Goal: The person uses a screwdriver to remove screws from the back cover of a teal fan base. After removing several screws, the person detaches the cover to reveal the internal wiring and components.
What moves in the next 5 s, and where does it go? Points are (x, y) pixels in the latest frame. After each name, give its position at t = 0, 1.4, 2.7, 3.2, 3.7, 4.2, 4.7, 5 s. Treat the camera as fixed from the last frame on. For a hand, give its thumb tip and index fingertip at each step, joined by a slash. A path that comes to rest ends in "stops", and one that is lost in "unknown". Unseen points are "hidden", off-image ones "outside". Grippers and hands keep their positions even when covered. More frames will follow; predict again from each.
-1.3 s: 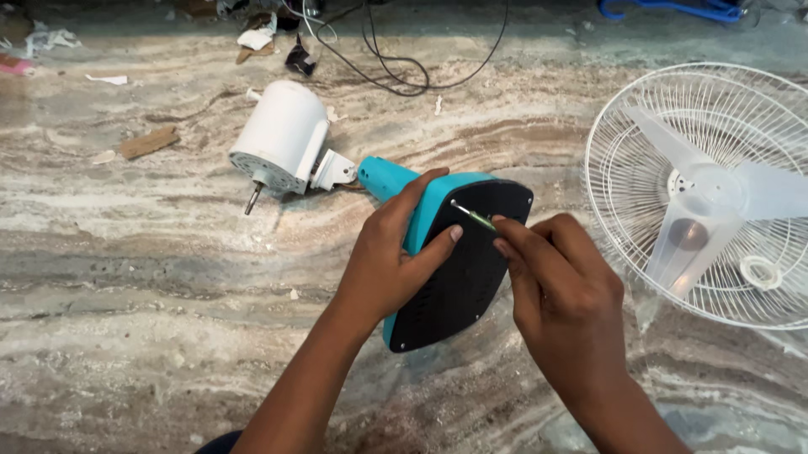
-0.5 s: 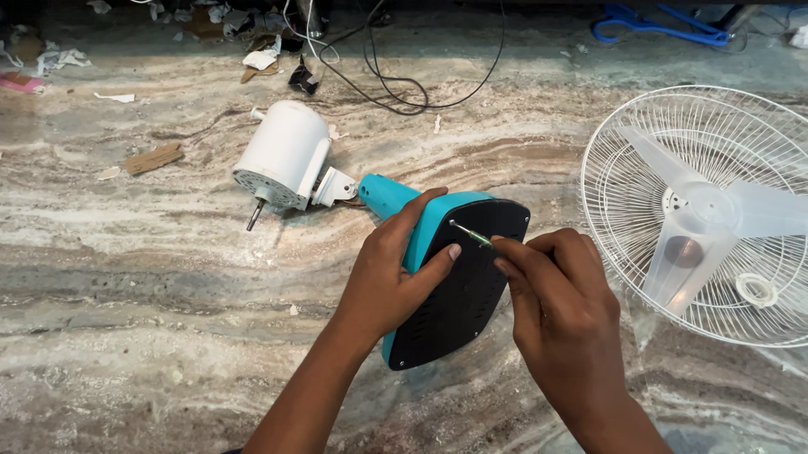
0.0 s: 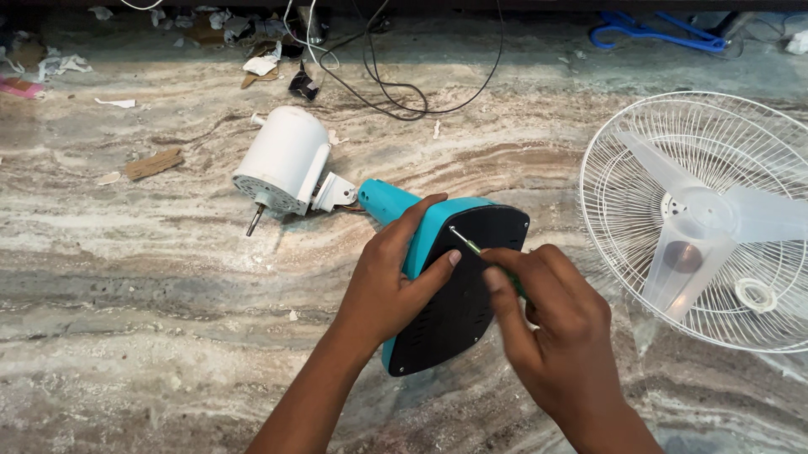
green screwdriver: (492, 262) (505, 269) (509, 270) (501, 270) (513, 270) stops
right hand: (491, 277)/(488, 258) (504, 281)/(492, 254) (503, 276)/(498, 253) (497, 284)/(485, 253) (506, 284)/(498, 249) (508, 283)/(501, 248) (504, 273)/(494, 251) (503, 281)/(494, 251)

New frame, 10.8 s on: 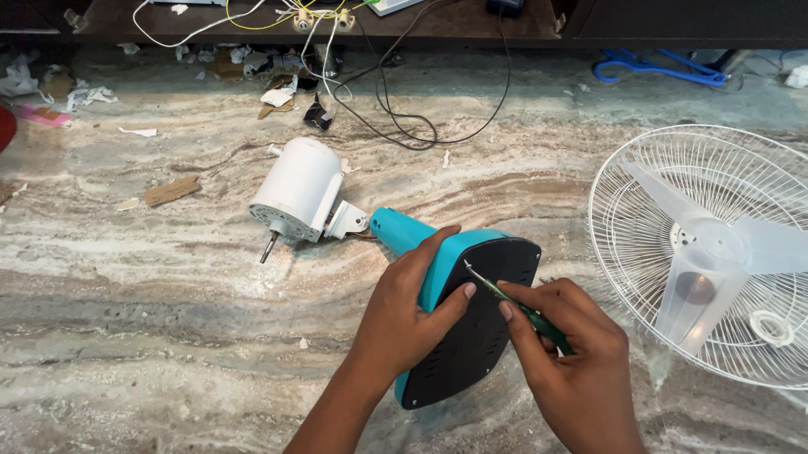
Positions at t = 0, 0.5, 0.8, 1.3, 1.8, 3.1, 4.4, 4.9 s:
teal fan base with black cover: (461, 311) (478, 284) (494, 249) (481, 249) (466, 268) (458, 274) (452, 266) (435, 283)
green screwdriver: (520, 308) (548, 300) (549, 288) (520, 287) (526, 321) (625, 277) (557, 270) (549, 262)
left hand: (472, 291)/(455, 229) (474, 285)/(484, 234) (464, 294)/(488, 248) (494, 297)/(482, 241) (458, 293)/(457, 232) (452, 299)/(450, 252) (447, 274)/(415, 277) (414, 327)/(398, 262)
right hand: (508, 314)/(505, 286) (530, 300)/(532, 283) (536, 285)/(537, 278) (519, 295)/(506, 296) (529, 290)/(515, 296) (589, 281)/(589, 278) (552, 280)/(560, 257) (555, 274)/(554, 250)

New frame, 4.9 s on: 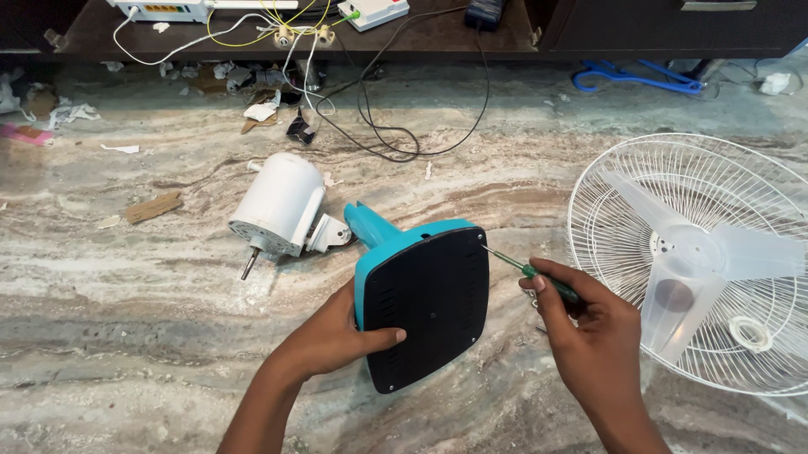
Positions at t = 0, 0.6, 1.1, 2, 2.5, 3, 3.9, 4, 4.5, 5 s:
teal fan base with black cover: (422, 295) (425, 295) (425, 295) (430, 300) (431, 302) (433, 302) (436, 309) (435, 309) (421, 305) (416, 309)
green screwdriver: (532, 272) (536, 270) (536, 270) (539, 275) (528, 268) (531, 278) (535, 272) (534, 272) (510, 285) (522, 290)
left hand: (400, 340)/(385, 275) (403, 342)/(386, 275) (404, 346)/(384, 279) (402, 355)/(392, 290) (402, 357)/(393, 292) (402, 358)/(395, 293) (403, 364)/(404, 289) (404, 363)/(399, 292) (411, 308)/(395, 249) (417, 287)/(411, 251)
right hand: (538, 285)/(536, 260) (544, 279)/(542, 255) (545, 278)/(538, 258) (549, 284)/(543, 266) (553, 299)/(533, 265) (537, 291)/(533, 272) (551, 298)/(537, 266) (552, 296)/(538, 264) (513, 303)/(507, 276) (514, 298)/(515, 275)

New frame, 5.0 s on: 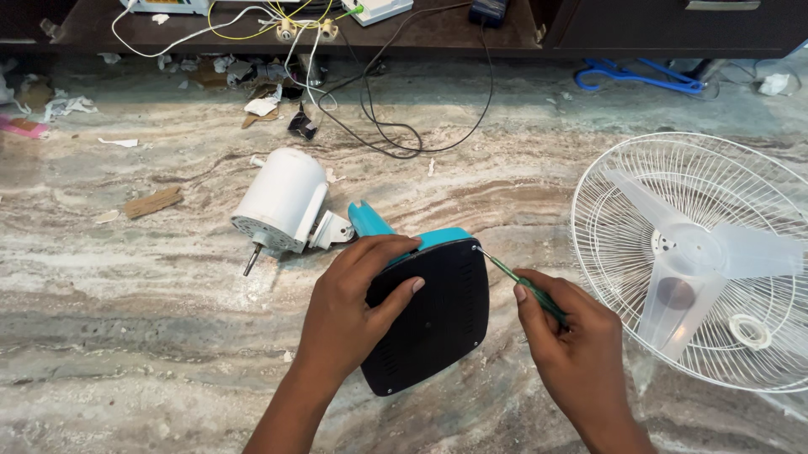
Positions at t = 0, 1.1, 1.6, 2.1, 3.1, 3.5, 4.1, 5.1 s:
left hand: (420, 282)/(414, 247) (420, 287)/(412, 249) (420, 292)/(415, 252) (421, 288)/(414, 251) (428, 299)/(422, 260) stops
right hand: (517, 294)/(518, 272) (507, 302)/(509, 283) (511, 303)/(514, 277) (512, 302)/(511, 269) (517, 299)/(521, 279) (521, 294)/(513, 289) (520, 291)/(526, 267) (528, 287)/(527, 273)

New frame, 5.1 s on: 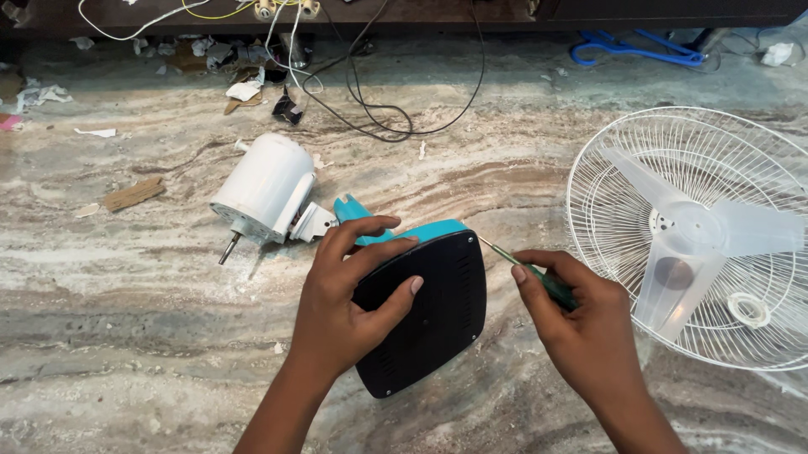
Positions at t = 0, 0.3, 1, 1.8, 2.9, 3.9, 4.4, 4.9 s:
teal fan base with black cover: (413, 300) (414, 300) (413, 307) (407, 311) (410, 311) (410, 311) (411, 314) (415, 317)
green screwdriver: (532, 274) (525, 276) (497, 266) (488, 254) (491, 247) (486, 253) (481, 250) (490, 256)
left hand: (416, 285)/(411, 247) (417, 286)/(410, 246) (426, 275)/(400, 260) (425, 270)/(405, 253) (427, 267)/(409, 249) (426, 269)/(408, 251) stops
right hand: (518, 275)/(517, 260) (512, 281)/(511, 264) (491, 267)/(491, 268) (527, 296)/(505, 251) (534, 276)/(509, 247) (484, 256)/(482, 281) (525, 270)/(505, 241) (498, 270)/(500, 273)

